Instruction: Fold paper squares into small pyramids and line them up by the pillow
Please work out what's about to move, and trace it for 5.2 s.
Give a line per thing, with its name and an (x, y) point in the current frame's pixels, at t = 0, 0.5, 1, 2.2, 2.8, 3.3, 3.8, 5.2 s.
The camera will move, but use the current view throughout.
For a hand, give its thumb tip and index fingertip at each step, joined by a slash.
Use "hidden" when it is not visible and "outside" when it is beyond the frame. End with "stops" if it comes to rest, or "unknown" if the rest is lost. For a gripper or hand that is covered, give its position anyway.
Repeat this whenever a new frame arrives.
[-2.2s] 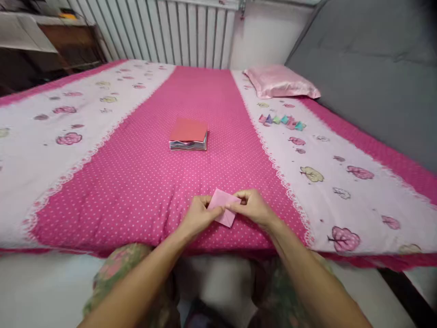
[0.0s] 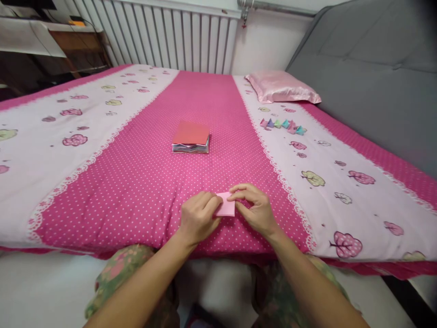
folded pink paper square: (225, 204) (236, 207) (232, 203) stops
left hand: (220, 208)/(220, 206) (222, 206)/(228, 203) (226, 204)/(224, 209) (221, 208)/(224, 205) (214, 201)/(212, 206) (205, 205)/(207, 209) (217, 198)/(214, 206) (225, 211)/(227, 210)
right hand: (235, 199)/(228, 199) (240, 201)/(244, 202) (247, 194)/(238, 190) (241, 206)/(235, 203) (236, 199)/(239, 204) (235, 199)/(240, 205) (235, 199)/(239, 204) (240, 197)/(246, 204)

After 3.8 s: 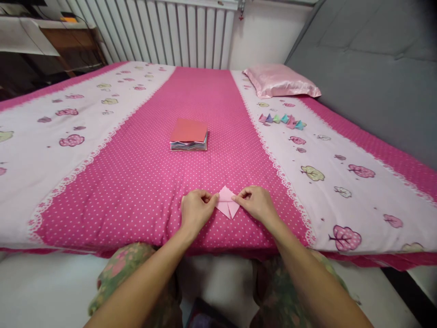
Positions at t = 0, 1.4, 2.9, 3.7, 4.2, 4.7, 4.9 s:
left hand: (216, 195)/(213, 203) (224, 208)/(226, 207) (222, 210)/(221, 212) (222, 206)/(224, 208) (222, 203)/(220, 198) (222, 205)/(220, 213) (220, 206)/(220, 212)
right hand: (234, 196)/(238, 201) (239, 194)/(245, 200) (240, 201)/(237, 199) (231, 199)/(233, 201) (226, 201)/(227, 203) (224, 203)/(231, 209) (226, 202)/(231, 208)

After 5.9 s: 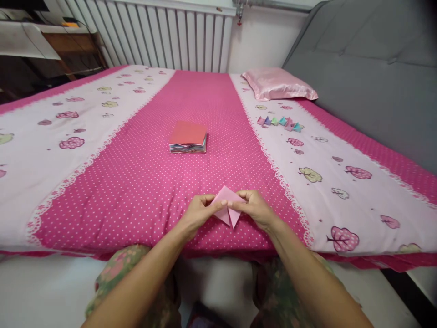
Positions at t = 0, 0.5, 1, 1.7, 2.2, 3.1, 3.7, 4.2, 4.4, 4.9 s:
folded pink paper square: (227, 205) (217, 203) (215, 205) (218, 205) (218, 203) (218, 202) (219, 202) (214, 203) (217, 206) (221, 190)
left hand: (229, 203)/(230, 204) (220, 195)/(221, 200) (222, 199)/(222, 205) (222, 200)/(225, 205) (227, 205)/(227, 206) (227, 203)/(222, 212) (226, 204)/(223, 213) (221, 201)/(223, 204) (223, 199)/(225, 206) (223, 201)/(225, 192)
right hand: (228, 205)/(231, 206) (235, 207)/(226, 191) (226, 203)/(224, 201) (226, 198)/(232, 199) (223, 201)/(235, 196) (227, 204)/(225, 206) (233, 204)/(232, 205) (230, 202)/(223, 195) (231, 200)/(225, 200) (232, 193)/(233, 193)

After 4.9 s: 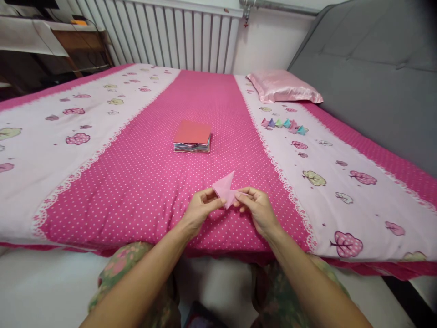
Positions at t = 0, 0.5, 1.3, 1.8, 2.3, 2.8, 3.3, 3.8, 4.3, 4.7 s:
folded pink paper square: (225, 190) (229, 198) (235, 205) (237, 201) (235, 200) (235, 204) (231, 204) (229, 207) (228, 208) (239, 200)
left hand: (227, 202)/(229, 193) (229, 200)/(227, 198) (226, 200)/(228, 199) (231, 202)/(228, 201) (230, 201)/(230, 198) (229, 201)/(231, 201) (223, 203)/(226, 203) (223, 205)/(226, 205) (222, 205)/(224, 206) (211, 196)/(213, 197)
right hand: (236, 193)/(236, 194) (232, 199)/(232, 195) (235, 200)/(233, 198) (230, 204)/(233, 195) (230, 203)/(234, 193) (231, 200)/(230, 200) (233, 200)/(232, 202) (231, 203)/(229, 204) (229, 205)/(227, 206) (243, 197)/(241, 197)

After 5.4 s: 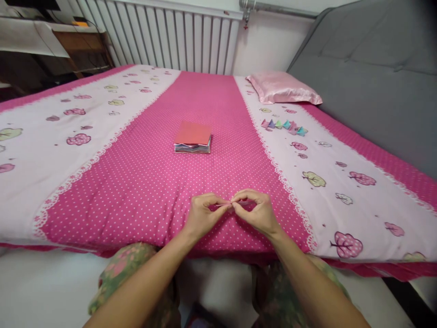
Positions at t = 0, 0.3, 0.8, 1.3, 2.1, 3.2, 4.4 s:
folded pink paper square: (231, 204) (232, 204) (230, 189) (231, 192) (233, 195) stops
left hand: (231, 204)/(230, 207) (232, 206)/(232, 208) (221, 196)/(222, 197) (230, 204)/(227, 200) (231, 205)/(230, 192) (233, 207)/(232, 198) (235, 210)/(231, 194)
right hand: (235, 204)/(232, 204) (237, 204)/(232, 204) (240, 192)/(236, 185) (242, 187)/(234, 181) (239, 189)/(229, 183) (234, 198)/(228, 182) (230, 202)/(226, 188)

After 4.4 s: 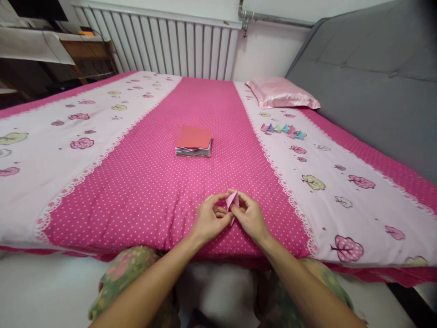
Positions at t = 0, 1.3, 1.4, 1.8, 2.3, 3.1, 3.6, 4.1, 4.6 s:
folded pink paper square: (232, 200) (228, 200) (229, 199) (232, 206) (236, 208) (230, 209) (228, 217) (229, 207) (229, 207)
left hand: (235, 213)/(231, 197) (235, 210)/(227, 194) (235, 209)/(232, 203) (238, 212)/(233, 217) (241, 219)/(234, 222) (232, 203)/(231, 216) (231, 204)/(229, 206) (226, 199)/(223, 206) (228, 201)/(225, 204)
right hand: (230, 205)/(226, 191) (229, 203)/(235, 181) (229, 203)/(230, 189) (235, 198)/(234, 200) (238, 195)/(239, 203) (231, 202)/(228, 201) (229, 212)/(231, 213) (227, 208)/(226, 207) (229, 209)/(235, 213)

